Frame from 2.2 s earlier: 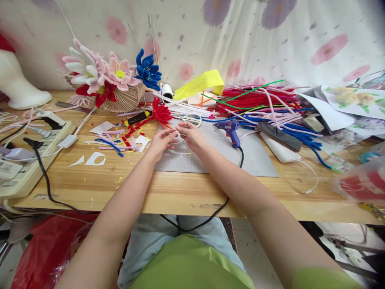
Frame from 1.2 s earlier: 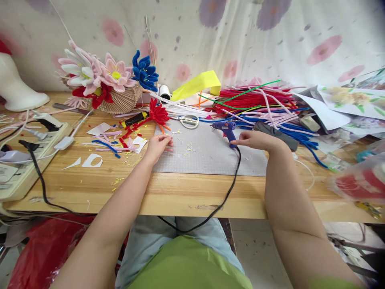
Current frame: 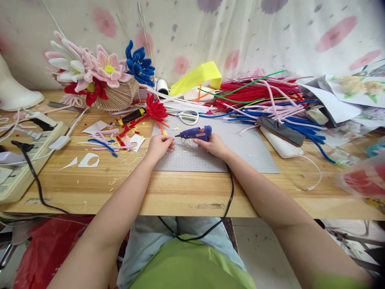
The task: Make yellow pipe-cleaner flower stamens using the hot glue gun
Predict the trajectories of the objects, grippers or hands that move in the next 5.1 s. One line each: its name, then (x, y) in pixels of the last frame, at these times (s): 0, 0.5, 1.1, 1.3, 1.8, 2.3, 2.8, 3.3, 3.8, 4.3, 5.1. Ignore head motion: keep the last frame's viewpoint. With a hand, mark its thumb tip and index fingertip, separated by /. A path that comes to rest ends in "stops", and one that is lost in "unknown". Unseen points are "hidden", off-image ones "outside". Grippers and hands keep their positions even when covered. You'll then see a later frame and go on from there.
blue hot glue gun: (198, 133) (197, 134) (197, 134) (198, 134) (198, 134) (227, 122) (228, 124) stops
thin pale stem: (173, 139) (173, 139) (173, 139) (173, 139) (173, 138) (169, 134) (150, 124) (136, 120) (140, 119) (174, 136) (175, 138)
small yellow fringed strip: hidden hidden hidden hidden hidden hidden (162, 140) (158, 142) (163, 136) (183, 138) (179, 138)
left hand: (175, 139)/(174, 140) (175, 139)/(174, 141) (174, 139)/(174, 141) (174, 139)/(174, 140) (174, 139)/(174, 141) (172, 133)/(171, 135) (151, 123)/(151, 125) (134, 120)/(137, 119) (140, 120)/(143, 119) (175, 136)/(177, 137) (178, 136)/(177, 139)
right hand: (192, 140)/(198, 144) (192, 141)/(195, 142) (192, 141)/(194, 141) (192, 141)/(193, 139) (193, 141)/(194, 137) (219, 127)/(222, 133) (226, 118)/(235, 108) (160, 143)/(157, 133) (163, 131)/(165, 125) (183, 135)/(188, 129) (180, 134)/(186, 130)

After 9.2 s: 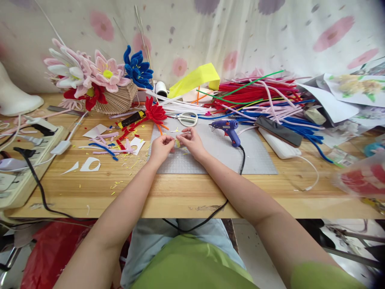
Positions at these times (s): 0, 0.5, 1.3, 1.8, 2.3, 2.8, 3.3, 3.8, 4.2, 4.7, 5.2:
small yellow fringed strip: (177, 143) (179, 144) (180, 141) (182, 146) (178, 141) (177, 139) (178, 142) (178, 136) stops
right hand: (176, 135)/(183, 132) (176, 138)/(183, 133) (179, 136)/(185, 131) (178, 141)/(182, 131) (190, 121)/(186, 127) (177, 139)/(182, 132) (180, 142)/(182, 135) (177, 139)/(182, 130) (176, 139)/(183, 131) (179, 142)/(183, 133) (178, 142)/(181, 132)

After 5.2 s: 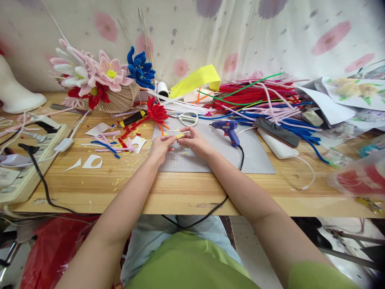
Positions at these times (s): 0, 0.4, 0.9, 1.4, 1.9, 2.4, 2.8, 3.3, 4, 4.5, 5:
right hand: (178, 141)/(182, 132) (179, 137)/(183, 130) (179, 135)/(184, 130) (180, 131)/(187, 128) (179, 135)/(186, 129) (180, 134)/(188, 129) (180, 133)/(188, 129) (180, 134)/(186, 128) (177, 139)/(186, 133) (179, 139)/(186, 131) (177, 141)/(183, 132)

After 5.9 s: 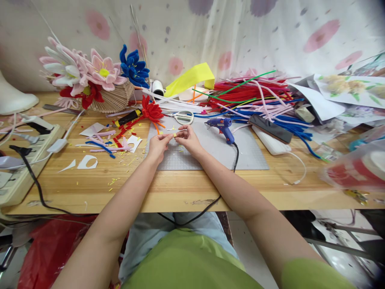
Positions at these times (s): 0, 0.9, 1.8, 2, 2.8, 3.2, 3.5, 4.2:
right hand: (174, 139)/(180, 130) (171, 140)/(177, 132) (172, 140)/(179, 131) (172, 139)/(179, 131) (173, 140)/(179, 131) (191, 136)/(190, 130) (214, 145)/(217, 145) (207, 126)/(208, 129)

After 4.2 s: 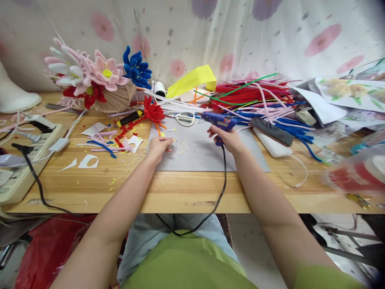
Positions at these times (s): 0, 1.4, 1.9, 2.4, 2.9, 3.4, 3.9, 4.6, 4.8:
blue hot glue gun: (221, 122) (198, 138) (197, 139) (197, 140) (198, 138) (197, 138) (207, 135) (217, 129) (218, 128)
right hand: (209, 128)/(209, 131) (192, 146)/(192, 144) (191, 146)/(191, 143) (191, 147)/(192, 146) (192, 146)/(191, 143) (191, 146)/(190, 143) (199, 142)/(202, 143) (209, 132)/(215, 134) (210, 133)/(218, 126)

